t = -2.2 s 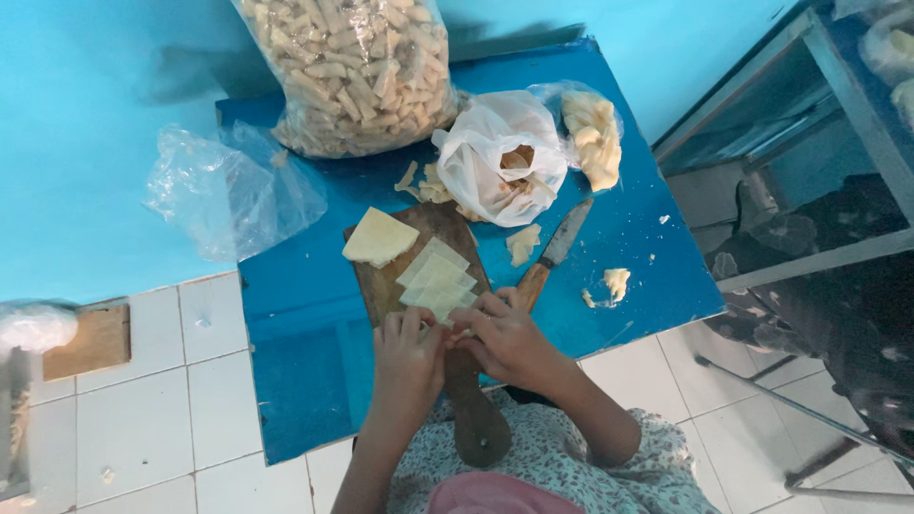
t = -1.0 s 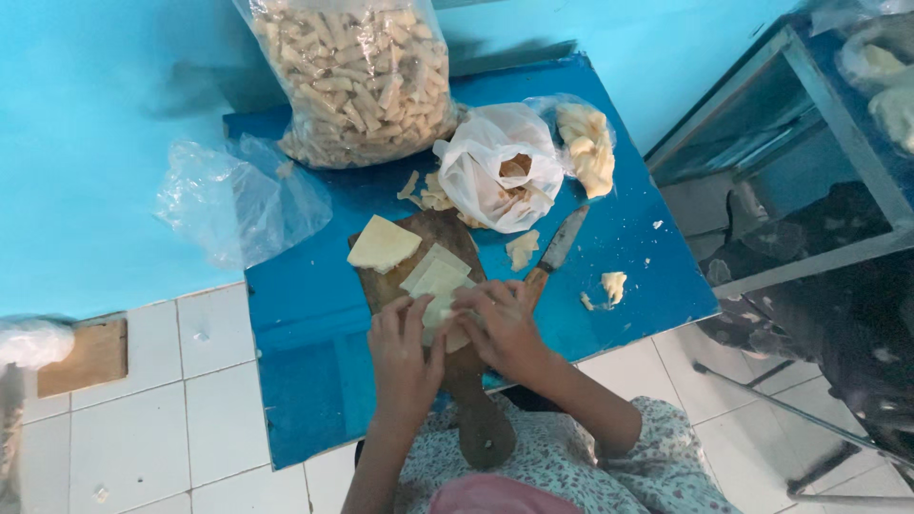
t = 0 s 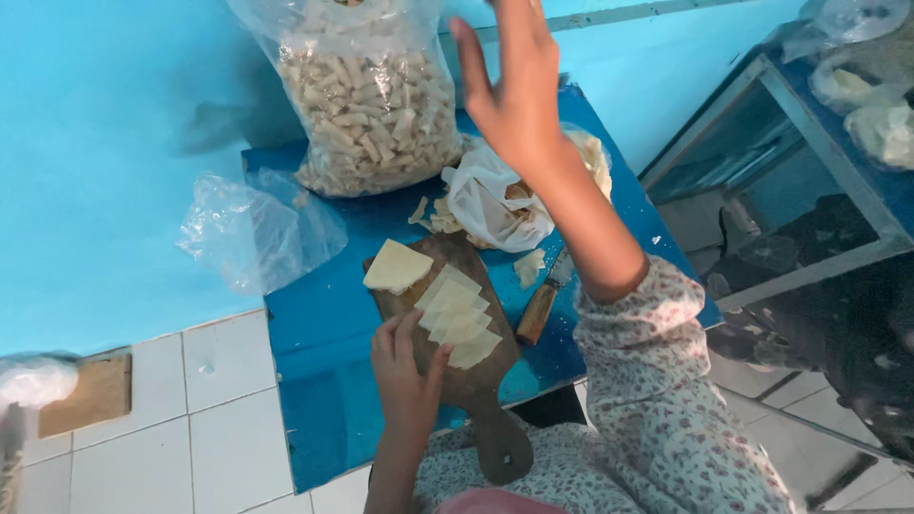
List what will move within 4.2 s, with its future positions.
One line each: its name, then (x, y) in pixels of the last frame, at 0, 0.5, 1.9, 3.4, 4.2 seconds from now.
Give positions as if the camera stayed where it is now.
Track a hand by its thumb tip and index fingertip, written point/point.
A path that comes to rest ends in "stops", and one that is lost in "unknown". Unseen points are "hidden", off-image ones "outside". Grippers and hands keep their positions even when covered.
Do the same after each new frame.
small white plastic spoon: hidden (527, 207) (538, 205) (553, 204) (510, 298)
left hand: (451, 343)/(418, 313) (454, 349)/(425, 345) (450, 357)/(437, 343) stops

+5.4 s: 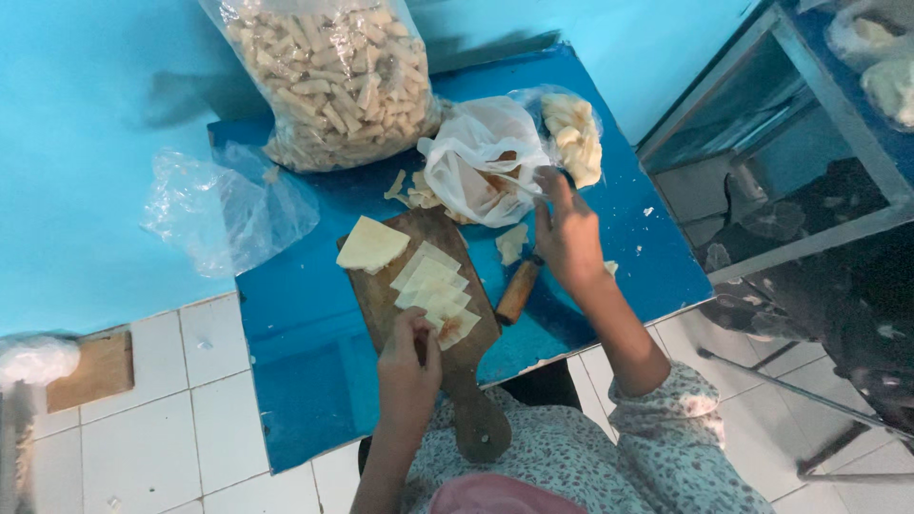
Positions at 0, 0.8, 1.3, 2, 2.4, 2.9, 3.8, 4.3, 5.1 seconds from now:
thin pastry wrapper: (454, 328) (446, 325) (446, 333) (450, 332) (446, 325) (445, 326) (440, 312) (434, 307) (420, 300)
left hand: (432, 334)/(422, 313) (441, 336)/(434, 317) (442, 349)/(437, 331) (446, 345)/(442, 331) (436, 331)/(436, 324) (446, 335)/(441, 325) (440, 326)/(433, 317) (433, 328)/(430, 316) (423, 315)/(409, 293)
right hand: (538, 204)/(546, 178) (455, 334)/(465, 298) (462, 345)/(455, 309) (458, 331)/(458, 311) (456, 326)/(446, 290) (456, 327)/(444, 295) (453, 322)/(439, 299) (456, 317)/(431, 292) (445, 304)/(429, 278)

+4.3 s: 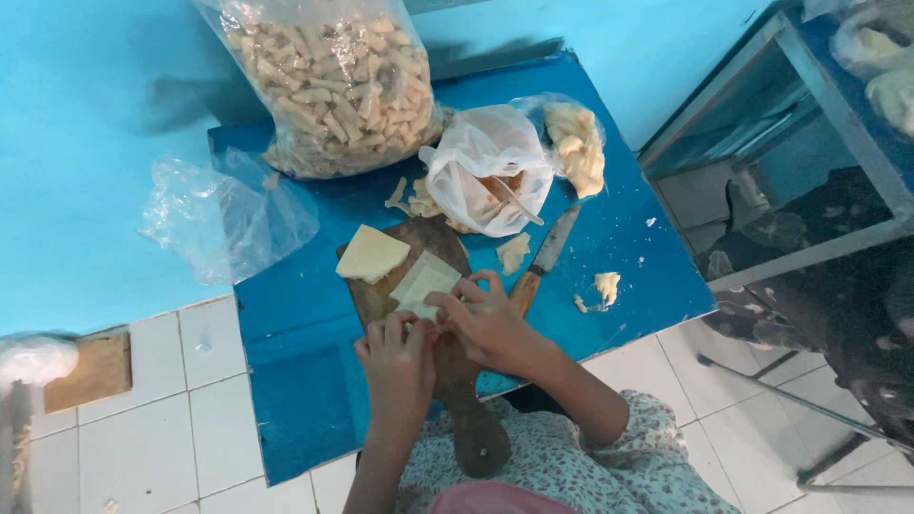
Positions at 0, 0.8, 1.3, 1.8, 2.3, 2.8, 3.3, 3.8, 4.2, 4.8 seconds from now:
small white plastic spoon: (520, 204) (520, 204) (520, 204) (520, 204) (517, 198) (496, 193) (517, 186) (519, 183) stops
thin pastry wrapper: (431, 318) (417, 311) (411, 312) hidden hidden hidden hidden hidden hidden hidden
left hand: (430, 340)/(428, 328) (419, 326)/(406, 305) (417, 338)/(373, 300) (414, 327)/(383, 301) (420, 325)/(404, 324) (419, 327)/(409, 318) (420, 328)/(408, 309) stops
right hand: (454, 329)/(429, 304) (443, 315)/(426, 290) (427, 311)/(417, 246) outside (522, 211)/(531, 186) (509, 197)/(501, 174) (532, 180)/(548, 157) (534, 179)/(549, 156) (546, 174)/(559, 154) (546, 170)/(560, 151)

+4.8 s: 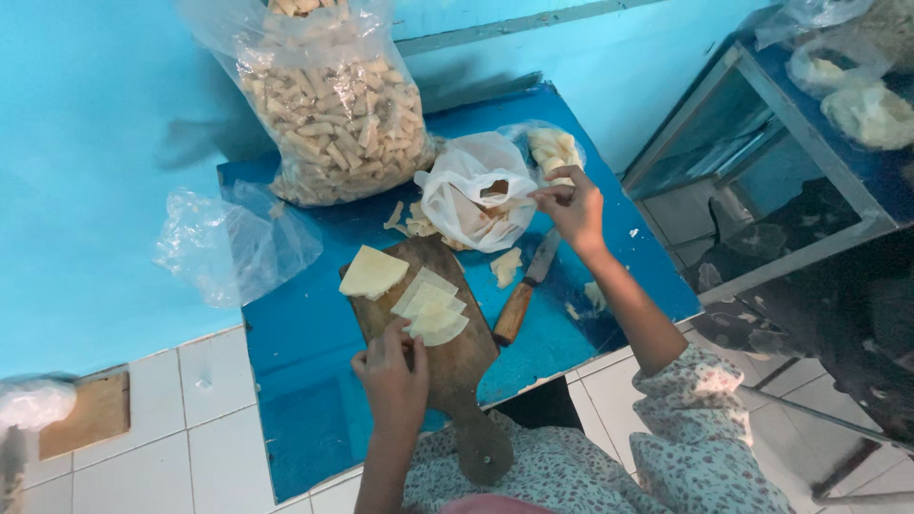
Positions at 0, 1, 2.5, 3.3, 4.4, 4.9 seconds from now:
small white plastic spoon: (514, 201) (462, 313) (458, 312) (473, 296) (521, 218) (521, 218)
right hand: (532, 188)/(544, 170) (499, 307)/(504, 289) (503, 305)/(504, 293) (511, 281)/(517, 259) (457, 336)/(435, 297) (474, 329)/(472, 282)

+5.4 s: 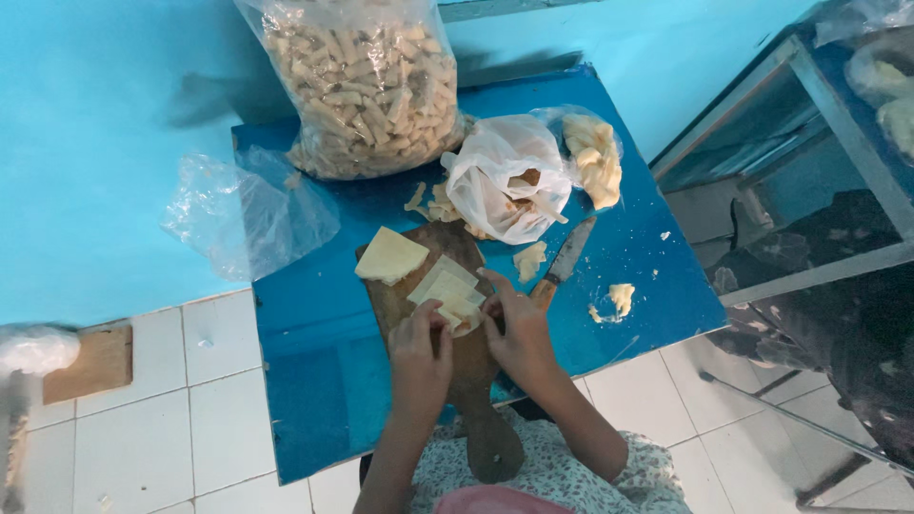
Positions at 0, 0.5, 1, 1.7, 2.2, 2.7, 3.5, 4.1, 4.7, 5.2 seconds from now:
thin pastry wrapper: (460, 320) (449, 315) (453, 316) (454, 320) (448, 313) (448, 306) (446, 305) (441, 295) (437, 287) (443, 287)
left hand: (446, 331)/(438, 305) (449, 330)/(441, 308) (453, 338)/(452, 325) (445, 329)/(448, 320) (443, 316)/(438, 311) (445, 319)/(444, 314) (440, 320)/(439, 309) (439, 313)/(437, 301) (435, 303)/(431, 285) (452, 296)/(423, 254)
right hand: (482, 318)/(485, 268) (461, 331)/(460, 286) (472, 336)/(452, 304) (470, 322)/(455, 290) (461, 326)/(449, 303) (463, 319)/(448, 288) (465, 309)/(442, 277) (463, 312)/(440, 284) (455, 300)/(438, 274) (459, 297)/(449, 245)

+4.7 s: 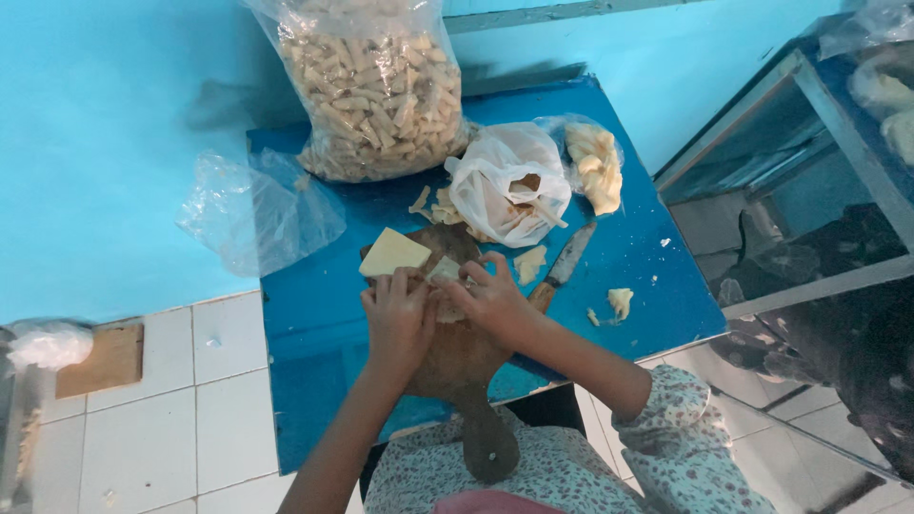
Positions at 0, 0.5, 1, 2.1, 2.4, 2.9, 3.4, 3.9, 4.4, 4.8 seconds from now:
small white plastic spoon: (547, 216) (547, 216) hidden (529, 197) (525, 202) (552, 204) (470, 297) (468, 299) (544, 214) (554, 232)
left hand: (433, 303)/(430, 285) (449, 295)/(421, 253) (440, 292)/(421, 270) (433, 311)/(422, 297) (432, 310)/(422, 296) (430, 312)/(420, 295) (427, 311)/(416, 296) (427, 308)/(417, 294) (438, 313)/(437, 297) (444, 318)/(441, 297)
right hand: (453, 300)/(436, 274) (455, 296)/(447, 245) unknown

